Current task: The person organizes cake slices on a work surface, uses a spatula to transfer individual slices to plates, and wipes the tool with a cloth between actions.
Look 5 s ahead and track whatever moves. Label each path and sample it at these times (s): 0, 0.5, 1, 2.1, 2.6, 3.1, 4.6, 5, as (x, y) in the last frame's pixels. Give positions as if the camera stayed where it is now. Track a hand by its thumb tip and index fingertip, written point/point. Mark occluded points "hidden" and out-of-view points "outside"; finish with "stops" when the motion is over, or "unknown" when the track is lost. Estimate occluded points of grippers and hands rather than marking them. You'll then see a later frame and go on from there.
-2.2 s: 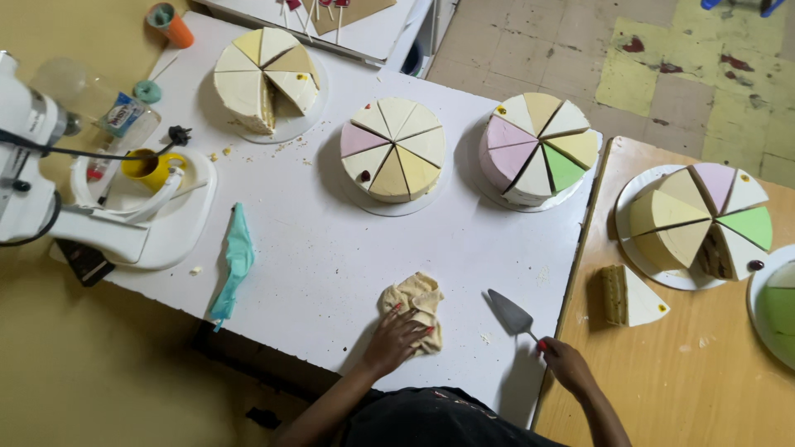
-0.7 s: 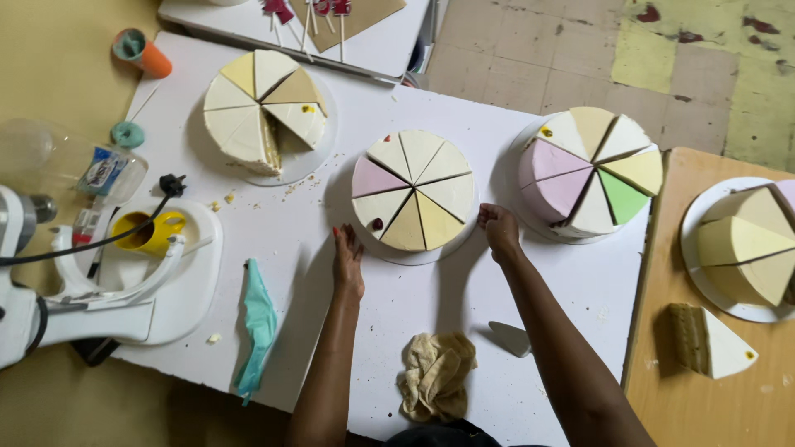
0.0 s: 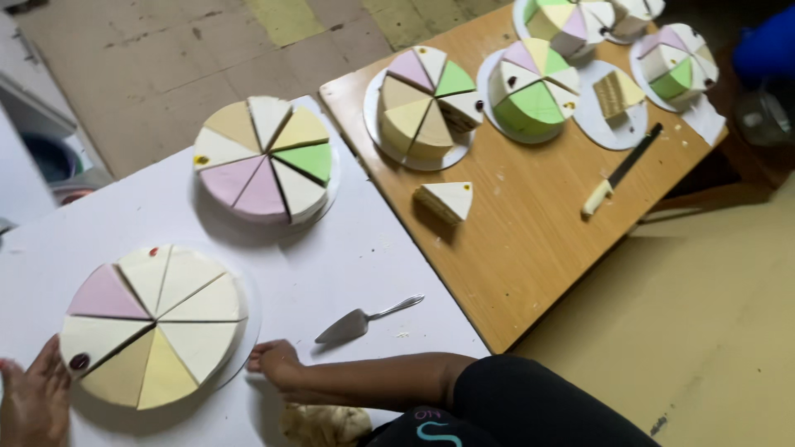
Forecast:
metal cake server: (358, 323) (351, 327) hidden hidden (349, 321) (349, 321) (281, 346) (246, 348)
long knife with cream handle: (624, 169) (624, 169) (660, 142) (646, 161) stops
round white cake board: (611, 107) (611, 107) (611, 107) (605, 112) (571, 201) (517, 229) stops
yellow-topped sponge slice: (620, 92) (620, 92) (620, 92) (617, 101) (583, 188) (526, 221) stops
right hand: (262, 362)/(251, 357) (428, 299)/(421, 303) (604, 208)/(608, 186) (641, 141)/(643, 142) (602, 245)/(599, 242) (535, 287)/(529, 291) (324, 356)/(311, 362) (265, 354)/(252, 359)

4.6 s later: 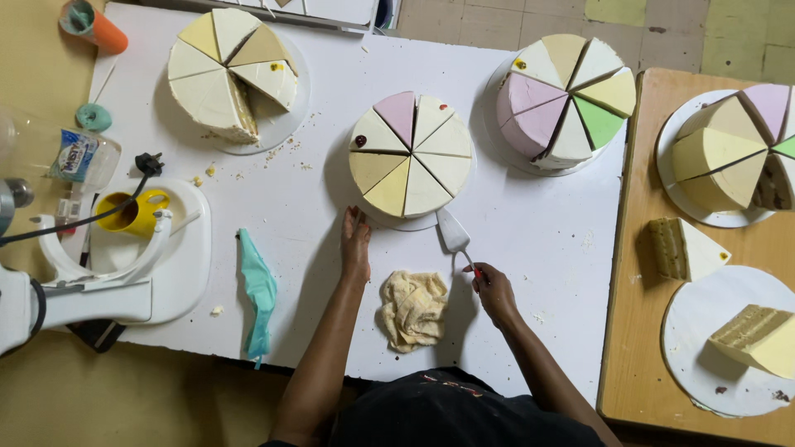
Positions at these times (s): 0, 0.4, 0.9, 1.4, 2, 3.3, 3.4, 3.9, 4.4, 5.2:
metal cake server: (457, 240) (436, 220) (510, 311) (681, 373) (666, 366) (571, 311) stops
beige cloth: (414, 310) (414, 310) (414, 310) (414, 310) (414, 310) (415, 303) (409, 296) (419, 279) (418, 267) (402, 275)
white-frosted dark layered slice: (425, 190) (425, 190) (500, 278) (677, 338) (734, 338) (693, 338) stops
left hand: (368, 224)/(348, 206) (368, 225)/(354, 206) (477, 266)/(479, 256) (642, 301)/(656, 303) (743, 329)/(730, 305) (390, 286)/(390, 286) (379, 280)/(378, 283) (403, 284)/(407, 284) (427, 280)/(428, 265) (294, 287)/(247, 276)
right hand: (481, 273)/(467, 269) (444, 235)/(433, 231) (519, 331)/(507, 320) (673, 419)/(669, 398) (659, 392)/(651, 374) (431, 297)/(438, 291) (446, 300)/(451, 296) (469, 290)/(468, 291) (445, 240)/(448, 239) (427, 240)/(415, 239)

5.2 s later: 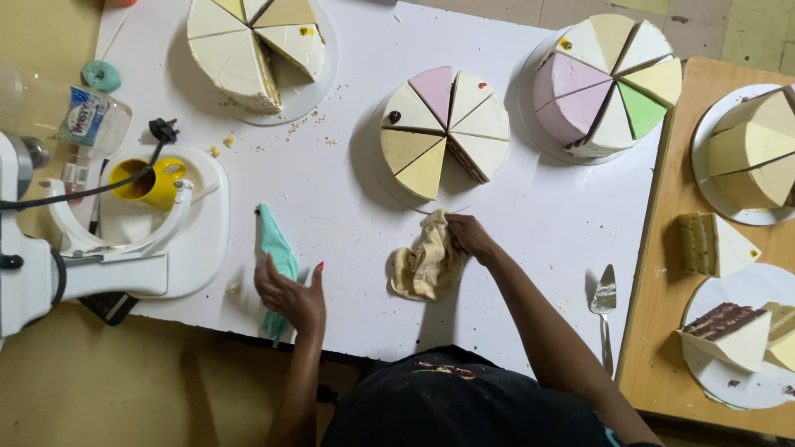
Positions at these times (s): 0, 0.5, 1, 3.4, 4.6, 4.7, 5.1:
metal cake server: (604, 303) (604, 303) (604, 303) (572, 289) (383, 232) (353, 204) (316, 150)
beige cloth: (426, 260) (433, 282) (407, 284) (441, 283) (370, 270) stops
teal piping bag: (276, 258) (337, 272) (457, 248) (278, 234) stops
left hand: (321, 268)/(275, 254) (346, 286)/(337, 270) (469, 255)/(455, 243) (415, 282)/(408, 272) (300, 206)/(314, 199) (246, 158)/(263, 148) (219, 110)/(244, 119)
right hand: (455, 225)/(442, 223) (478, 263)/(481, 261) (454, 236)/(448, 227) (556, 321)/(554, 305) (414, 280)/(402, 274) (379, 254)/(370, 246) (337, 198)/(324, 191)

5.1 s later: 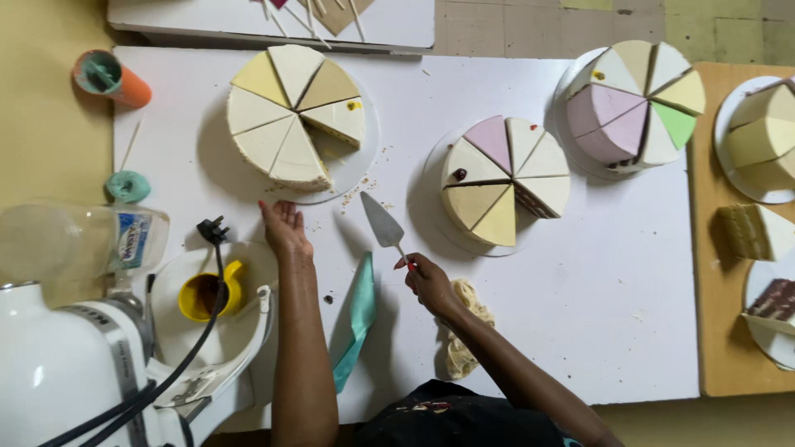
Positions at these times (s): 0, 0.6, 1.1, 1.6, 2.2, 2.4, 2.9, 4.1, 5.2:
metal cake server: (386, 228) (375, 198) (345, 193) (402, 258) (556, 327) (588, 315) (550, 271) (521, 250) (551, 316)
white-frosted vanilla sponge slice: (298, 156) (298, 156) (298, 156) (373, 228) (544, 316) (581, 299) (569, 243) (528, 217) (532, 217)
partial cream cake with yellow and tan wedges: (297, 117) (316, 110) stops
left hand: (259, 200)/(279, 200) (308, 200)/(316, 199) (310, 201)/(316, 200) (335, 230)/(346, 206) (496, 322)/(494, 294) (526, 301)/(527, 278) (547, 251)/(515, 235) (499, 256)/(498, 246) (511, 316)/(493, 293)
right hand: (414, 271)/(399, 266) (392, 233)/(378, 231) (353, 208)/(340, 204) (418, 278)/(403, 270) (582, 380)/(564, 338) (604, 361)/(597, 331) (570, 300)/(551, 289) (543, 276)/(528, 261) (583, 348)/(563, 341)

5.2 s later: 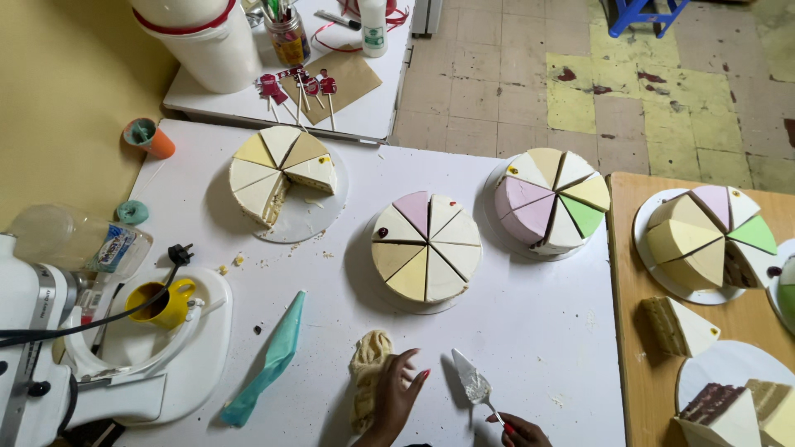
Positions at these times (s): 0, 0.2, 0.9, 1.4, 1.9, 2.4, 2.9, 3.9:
metal cake server: (476, 386) (451, 384) (406, 376) (389, 373) (493, 389) (496, 357) (496, 357) (560, 352)
beige cloth: (369, 376) (381, 376) (390, 392) (386, 371) (375, 367) (374, 381) (374, 375) (374, 368)
left hand: (422, 370)/(411, 346) (383, 388)/(378, 372) (363, 388)/(364, 395) (395, 408)/(410, 384) (379, 392)/(391, 375) (375, 398)/(385, 392) (362, 385)/(355, 368) (479, 385)/(479, 375)
right hand: (504, 425)/(488, 416) (486, 420)/(468, 419) (440, 409)/(429, 414) (437, 402)/(435, 414) (531, 426)/(520, 438) (475, 393)/(475, 374) (477, 385)/(496, 369) (568, 400)/(551, 388)

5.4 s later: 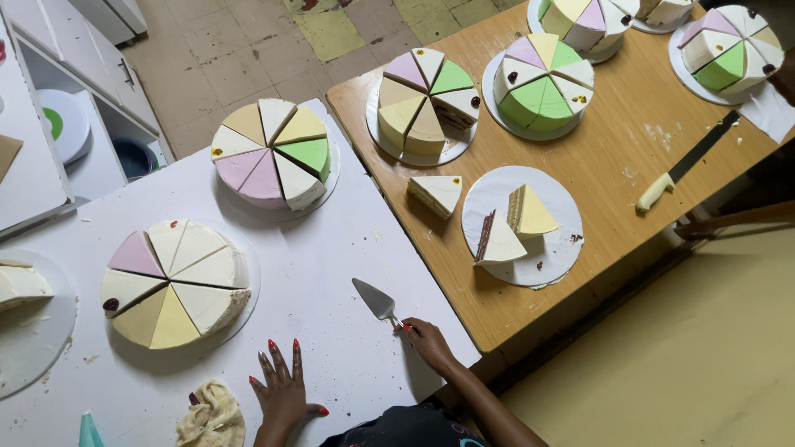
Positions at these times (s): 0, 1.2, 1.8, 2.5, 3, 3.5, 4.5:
metal cake server: (380, 304) (365, 242) (324, 218) (334, 242) (416, 265) (523, 180) (360, 280)
white-frosted chocolate cherry slice: (296, 181) (296, 181) (296, 181) (316, 213) (392, 238) (508, 149) (306, 390)
left hand: (330, 413)/(293, 344) (328, 412)/(291, 344) (318, 320)/(304, 297) (304, 310)/(309, 295) (375, 260)/(364, 230) (504, 164)/(473, 153) outside/(295, 383)
right hand: (408, 327)/(395, 331) (389, 275)/(374, 271) (352, 237)/(339, 242) (360, 260)/(350, 259) (444, 288)/(429, 284) (541, 215)/(524, 210) (403, 287)/(399, 299)

